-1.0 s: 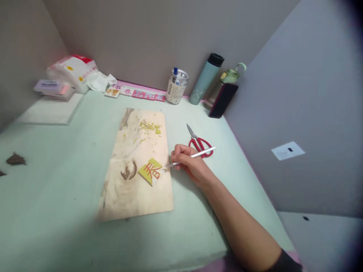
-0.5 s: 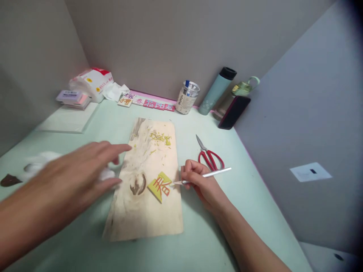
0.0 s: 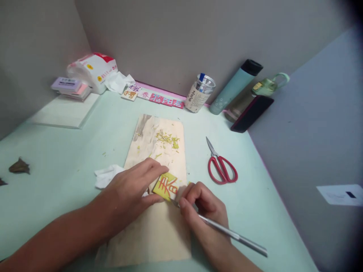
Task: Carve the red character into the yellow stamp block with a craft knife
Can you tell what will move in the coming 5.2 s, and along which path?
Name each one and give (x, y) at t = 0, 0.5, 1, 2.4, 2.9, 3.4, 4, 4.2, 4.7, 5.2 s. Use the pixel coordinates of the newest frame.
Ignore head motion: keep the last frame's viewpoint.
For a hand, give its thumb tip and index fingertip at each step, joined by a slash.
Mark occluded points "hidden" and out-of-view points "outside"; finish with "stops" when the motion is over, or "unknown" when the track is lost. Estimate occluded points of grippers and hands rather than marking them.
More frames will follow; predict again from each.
silver craft knife: (216, 225) (211, 218) (208, 218) (214, 221) (214, 221) (213, 224) (216, 211) (217, 208) (216, 217) (215, 216)
yellow stamp block with red character: (167, 187) (166, 187) (167, 186) (167, 186) (167, 184) (166, 184) (161, 194) (163, 196) stops
left hand: (155, 192)/(168, 176) (153, 188)/(167, 178) (154, 186)/(168, 179) (155, 187)/(167, 181) (155, 186)/(165, 176) (153, 189)/(162, 176) (148, 201)/(146, 193) (152, 204)/(158, 184) (158, 206)/(159, 192) (157, 203)/(161, 189)
right hand: (181, 196)/(194, 211) (177, 190)/(188, 206) (176, 191)/(185, 205) (178, 197)/(189, 208) (182, 195)/(190, 207) (184, 195)/(192, 209) (185, 191)/(193, 202) (186, 188)/(195, 199) (184, 189)/(194, 201) (182, 187)/(193, 201)

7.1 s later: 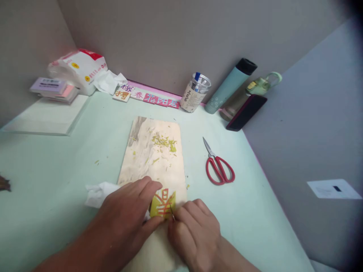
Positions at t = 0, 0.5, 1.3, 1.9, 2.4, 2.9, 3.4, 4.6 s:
silver craft knife: (173, 216) (174, 215) (215, 237) (213, 238) (217, 222) (213, 206) (213, 208) (214, 213)
crumpled white tissue: (102, 194) (106, 191) (104, 190) (108, 190) (113, 190) (101, 190) stops
left hand: (157, 209)/(160, 194) (163, 201)/(169, 208) (155, 200)/(161, 189) (161, 199)/(165, 212) (157, 200)/(160, 212) (153, 216)/(160, 193) (149, 212)/(163, 195) (150, 211)/(163, 194)
right hand: (176, 222)/(173, 243) (179, 220)/(175, 239) (180, 204)/(190, 220) (182, 206)/(188, 222) (183, 203)/(195, 214) (183, 196)/(196, 203) (182, 196)/(195, 202) (180, 199)/(193, 206)

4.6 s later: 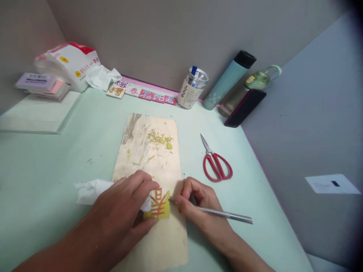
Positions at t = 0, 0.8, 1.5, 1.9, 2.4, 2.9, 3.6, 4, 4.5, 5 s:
silver craft knife: (210, 211) (210, 213) (211, 210) (212, 214) (193, 247) (212, 216) (210, 240) (214, 241) (213, 240) (221, 206)
yellow stamp block with red character: (158, 204) (158, 204) (161, 205) (162, 208) (160, 207) (165, 210) (165, 211) (165, 213) (163, 214) (162, 211)
crumpled white tissue: (94, 191) (94, 191) (96, 193) (97, 192) (97, 192) (100, 191) (106, 187) (119, 179) (116, 181) (89, 188)
left hand: (145, 210)/(159, 192) (147, 208)/(160, 192) (149, 223)/(160, 191) (151, 216)/(160, 195) (156, 214)/(159, 202) (152, 203)/(168, 197) (154, 191)/(161, 205) (153, 195)/(161, 208) (154, 191)/(156, 205) (149, 190)/(152, 172)
right hand: (175, 197)/(189, 205) (176, 198)/(189, 207) (178, 194)/(189, 204) (177, 195)/(190, 206) (176, 207)/(180, 227) (178, 196)/(189, 208) (180, 199)/(186, 218) (180, 199)/(188, 219) (177, 200)/(186, 217) (183, 192)/(196, 200)

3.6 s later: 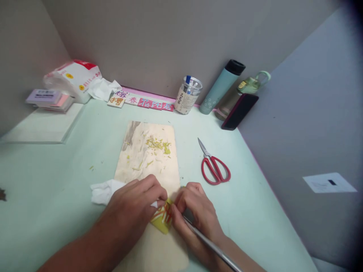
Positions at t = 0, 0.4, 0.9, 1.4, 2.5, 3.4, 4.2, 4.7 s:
silver craft knife: (206, 241) (210, 242) (210, 242) (216, 207) (201, 200) (204, 223) (202, 231) (203, 231)
yellow stamp block with red character: (163, 215) (163, 216) (161, 217) (160, 214) (149, 198) (150, 202) stops
crumpled white tissue: (107, 192) (119, 185) (116, 186) (91, 193) (85, 199) (85, 202) stops
left hand: (153, 195)/(160, 209) (152, 200)/(160, 212) (153, 195)/(155, 209) (148, 194)/(150, 177) (138, 212)/(148, 190) (140, 204)/(150, 198) (140, 203)/(148, 201) (132, 209)/(148, 200)
right hand: (177, 202)/(183, 220) (178, 202)/(185, 221) (175, 203)/(183, 220) (180, 195)/(193, 203) (173, 201)/(171, 207) (170, 206)/(178, 219) stops

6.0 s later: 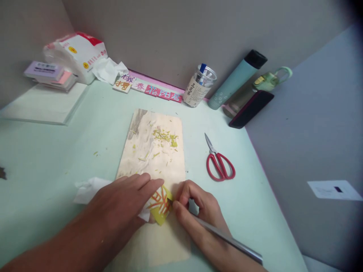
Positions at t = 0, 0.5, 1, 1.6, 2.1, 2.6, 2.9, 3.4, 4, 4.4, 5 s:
silver craft knife: (213, 230) (213, 232) (197, 245) (194, 245) (216, 236) (197, 242) (191, 246) (202, 243) (201, 242) (201, 242) (214, 224)
crumpled white tissue: (92, 190) (91, 190) (91, 189) (92, 189) (92, 188) (100, 189) (104, 189) (109, 184) (109, 182) (115, 177) (93, 176)
right hand: (177, 203)/(186, 213) (176, 207)/(187, 217) (176, 214)/(181, 237) (177, 216)/(178, 240) (180, 208)/(190, 221) (176, 210)/(178, 231) (174, 213)/(175, 235) (177, 209)/(180, 229) (177, 208)/(181, 226) (177, 207)/(181, 225) (178, 204)/(189, 213)

